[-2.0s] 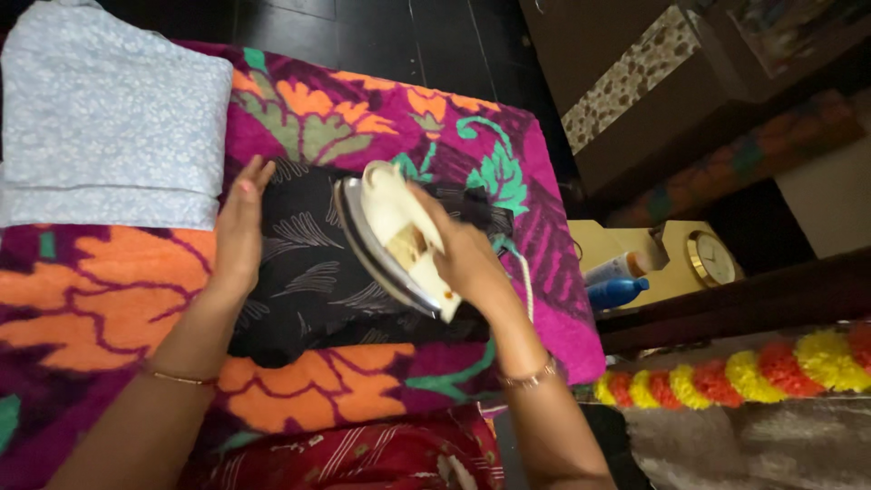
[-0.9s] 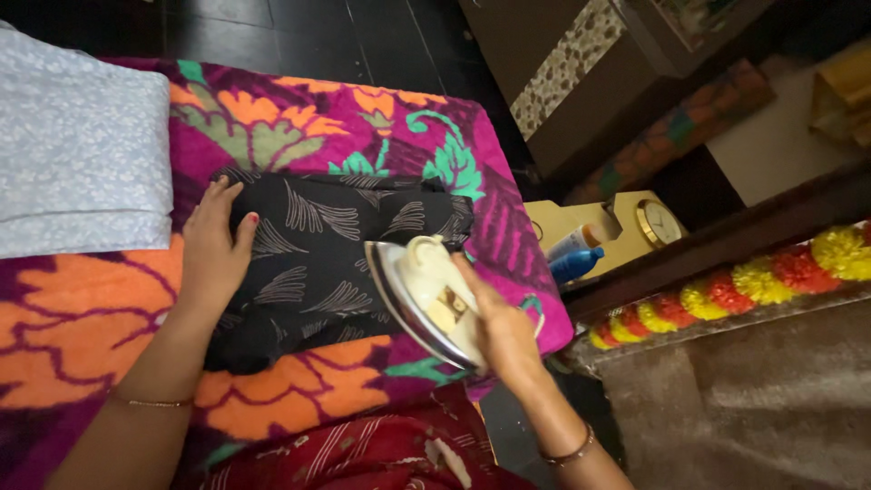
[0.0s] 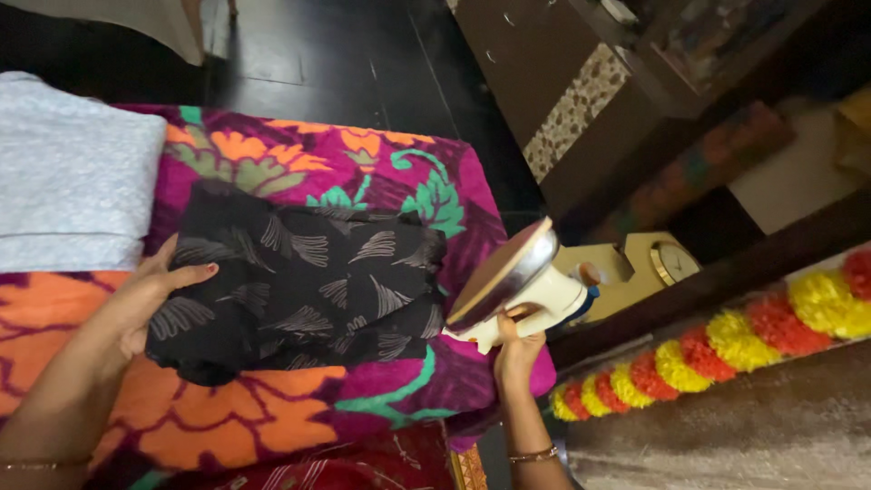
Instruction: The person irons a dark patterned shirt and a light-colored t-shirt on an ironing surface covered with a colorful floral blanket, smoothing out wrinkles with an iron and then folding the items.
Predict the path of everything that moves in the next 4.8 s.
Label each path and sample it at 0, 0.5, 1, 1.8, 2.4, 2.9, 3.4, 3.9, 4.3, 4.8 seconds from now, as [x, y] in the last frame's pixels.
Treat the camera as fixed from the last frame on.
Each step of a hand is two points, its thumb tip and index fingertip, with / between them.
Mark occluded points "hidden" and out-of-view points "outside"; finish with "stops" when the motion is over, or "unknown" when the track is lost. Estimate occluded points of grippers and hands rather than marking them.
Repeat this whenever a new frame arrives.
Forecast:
cream clothes iron: [514, 286] [518, 306] [520, 307] [520, 295] [467, 292] [398, 251] [431, 295] [407, 235] [390, 306] [361, 227]
black leaf-patterned shirt: [302, 283] [390, 274] [402, 277] [385, 270] [369, 277] stops
left hand: [213, 272]/[215, 242] [422, 250]/[413, 198] [420, 239]/[398, 198] [450, 286]/[442, 248] [393, 316]/[404, 295] [349, 263]/[338, 230] [353, 267]/[357, 236] [349, 268]/[337, 229] [345, 267]/[336, 234] [348, 272]/[329, 238]
right hand: [504, 319]/[520, 306] [506, 326]/[534, 300] [507, 329]/[535, 306] [526, 313]/[523, 315] [495, 286]/[483, 276] [406, 228]/[421, 187] [443, 283]/[453, 241] [417, 221]/[428, 175] [395, 302]/[397, 250] [370, 209]/[368, 163]

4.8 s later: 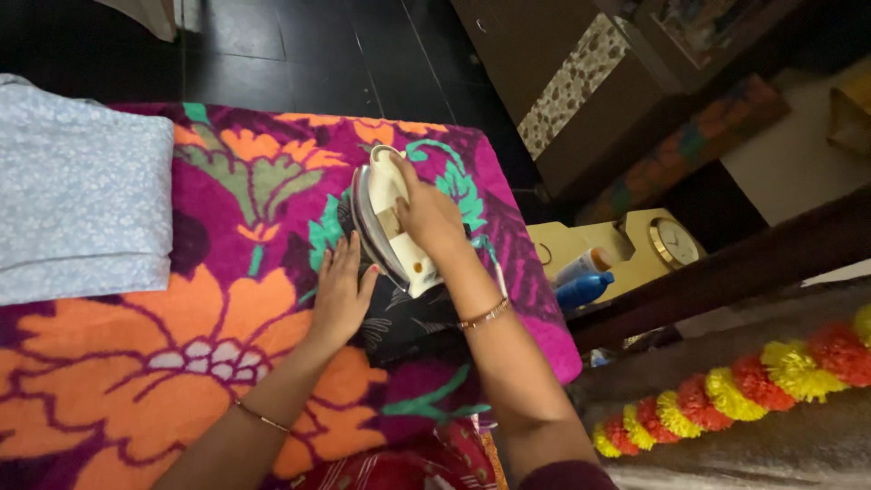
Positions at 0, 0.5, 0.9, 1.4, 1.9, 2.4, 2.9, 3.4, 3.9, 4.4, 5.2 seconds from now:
cream clothes iron: [389, 220] [458, 292] [445, 218] [523, 321] [563, 286] [554, 294] [561, 293] [566, 301] [568, 299] [530, 251] [388, 264]
black leaf-patterned shirt: [400, 297] [400, 297] [400, 297] [400, 297] [432, 280] [428, 277] [150, 152] [18, 191] [14, 172] [15, 189] [15, 189]
left hand: [374, 265]/[351, 231] [379, 269]/[358, 228] [377, 269]/[357, 228] [379, 269]/[356, 226] [376, 255]/[375, 247] [394, 264]/[395, 254] [111, 124]/[104, 99] outside [121, 189]/[89, 155] outside outside
right hand: [398, 201]/[394, 152] [472, 278]/[479, 229] [460, 201]/[463, 159] [540, 305]/[550, 291] [580, 302]/[584, 294] [557, 313]/[575, 302] [562, 306]/[579, 293] [570, 311]/[586, 297] [565, 310]/[574, 291] [523, 261]/[531, 247] [410, 251]/[420, 234]

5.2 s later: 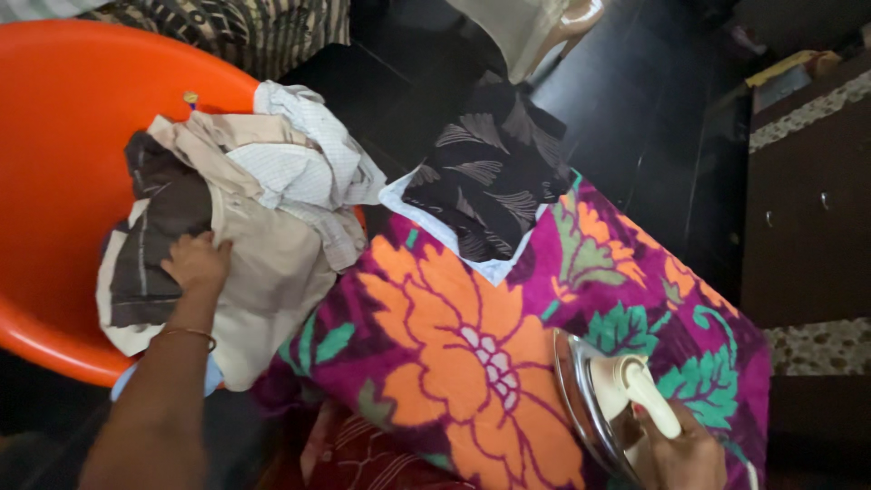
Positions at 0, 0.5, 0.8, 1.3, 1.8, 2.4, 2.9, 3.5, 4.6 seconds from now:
cream clothes iron: [612, 406] outside outside outside outside outside outside outside outside
off-white t-shirt: [259, 279] [293, 192] outside outside [707, 445] [548, 375] [540, 355] [579, 396] [604, 442]
left hand: [232, 244]/[210, 235] [229, 89]/[237, 91] outside outside/[761, 419] [655, 316]/[637, 289] [506, 310]/[506, 261] [479, 286]/[482, 276] [529, 270]/[538, 229] outside/[531, 441]
right hand: [638, 413]/[653, 405] outside [551, 464]/[645, 386] outside [857, 433]/[864, 404] outside outside outside outside

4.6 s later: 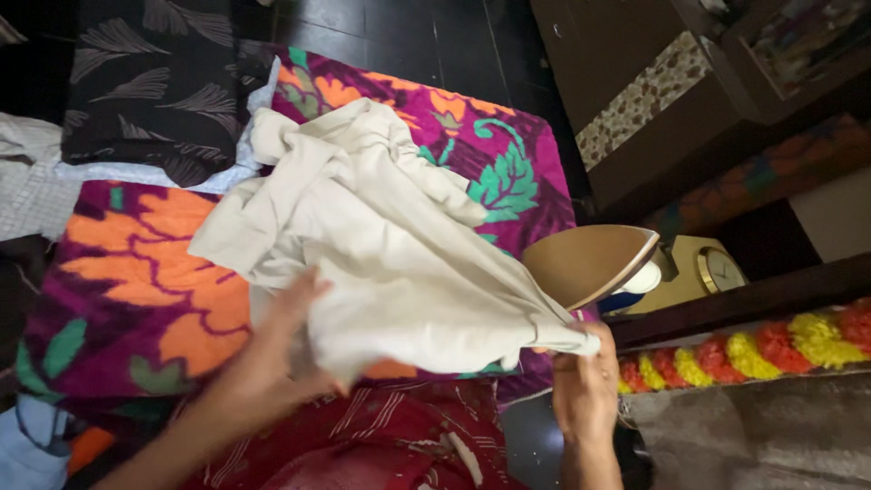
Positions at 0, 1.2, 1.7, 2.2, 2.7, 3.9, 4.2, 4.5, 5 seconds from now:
cream clothes iron: [593, 267] [593, 267] [593, 267] [593, 267] [593, 267] [601, 271] [615, 268] [547, 275] [452, 264]
off-white t-shirt: [388, 252] [326, 266] [338, 273] [366, 161] outside [414, 202] [405, 204] stops
left hand: [340, 374]/[328, 290] [277, 312]/[265, 299] [244, 358]/[257, 292] [282, 128]/[312, 84] [266, 4]/outside [431, 375]/[456, 330] [478, 360]/[487, 353] [479, 393]/[474, 382] [376, 229]/[373, 187]
right hand: [585, 346]/[569, 329] [488, 289]/[503, 246] [522, 278]/[509, 250] [743, 96]/[714, 90] outside [603, 298]/[618, 290] [636, 276]/[638, 265] [574, 270]/[578, 254] [465, 287]/[451, 225]

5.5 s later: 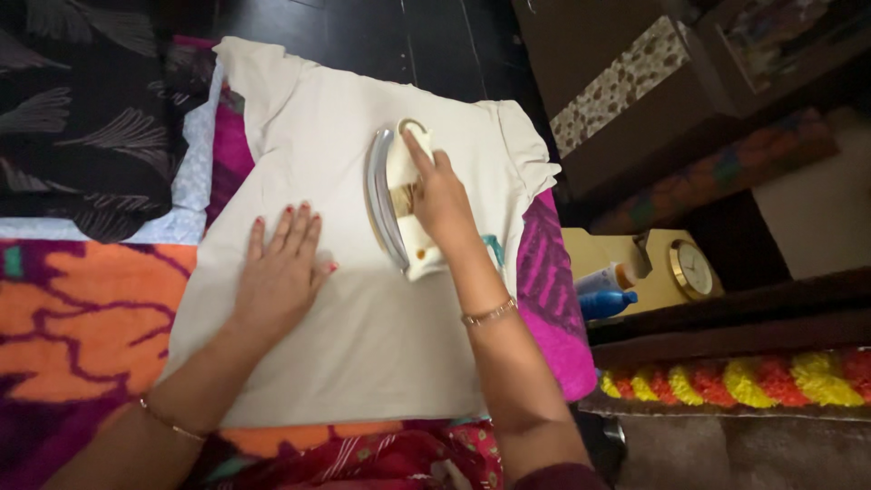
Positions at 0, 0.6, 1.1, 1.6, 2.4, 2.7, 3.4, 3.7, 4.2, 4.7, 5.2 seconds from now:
cream clothes iron: [404, 200] [484, 326] [465, 201] [495, 331] [427, 311] [390, 290] [346, 313] [311, 251] [316, 291] [398, 263] [385, 247]
left hand: [331, 266]/[314, 216] [323, 268]/[300, 218] [313, 262]/[293, 213] [320, 266]/[301, 216] [313, 261]/[292, 213] [314, 267]/[293, 217] [247, 103]/[225, 86] [240, 79]/[225, 48] [250, 225]/[246, 195] [316, 267]/[311, 227] [404, 271]/[394, 204]
right hand: [421, 184]/[406, 128] [507, 329]/[495, 267] [490, 193]/[479, 127] [518, 336]/[508, 276] [474, 331]/[426, 273] [412, 288]/[372, 233] [371, 320]/[314, 261] [344, 257]/[281, 190] [357, 288]/[297, 231] [408, 264]/[399, 196] [436, 292]/[441, 240]

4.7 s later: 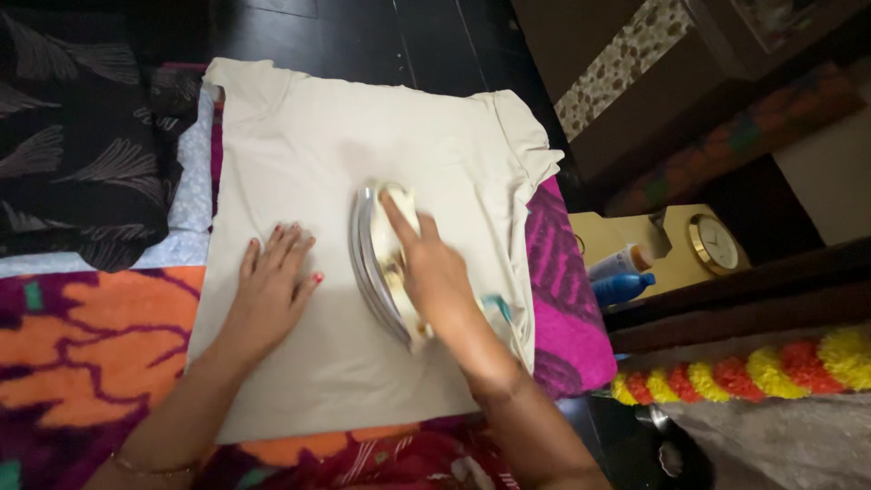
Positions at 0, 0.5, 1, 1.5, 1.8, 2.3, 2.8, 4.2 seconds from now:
cream clothes iron: [389, 264] [361, 244] [397, 199] [390, 282] [411, 234] [408, 305] [408, 300] [469, 262]
off-white t-shirt: [367, 252] [367, 252] [357, 225] [366, 250] [363, 244] [432, 249] [408, 245] [353, 246]
left hand: [315, 276]/[307, 237] [401, 271]/[382, 205] [366, 209]/[395, 137] [362, 286]/[392, 228] [384, 239]/[421, 182] [383, 304]/[415, 249] [388, 302]/[414, 252] [457, 255]/[486, 210]
right hand: [406, 264]/[387, 197] [436, 289]/[435, 236] [498, 269]/[509, 253] [478, 323]/[483, 285] [531, 303]/[520, 287] [524, 379]/[494, 354] [608, 353]/[596, 354] [529, 229]/[537, 232]

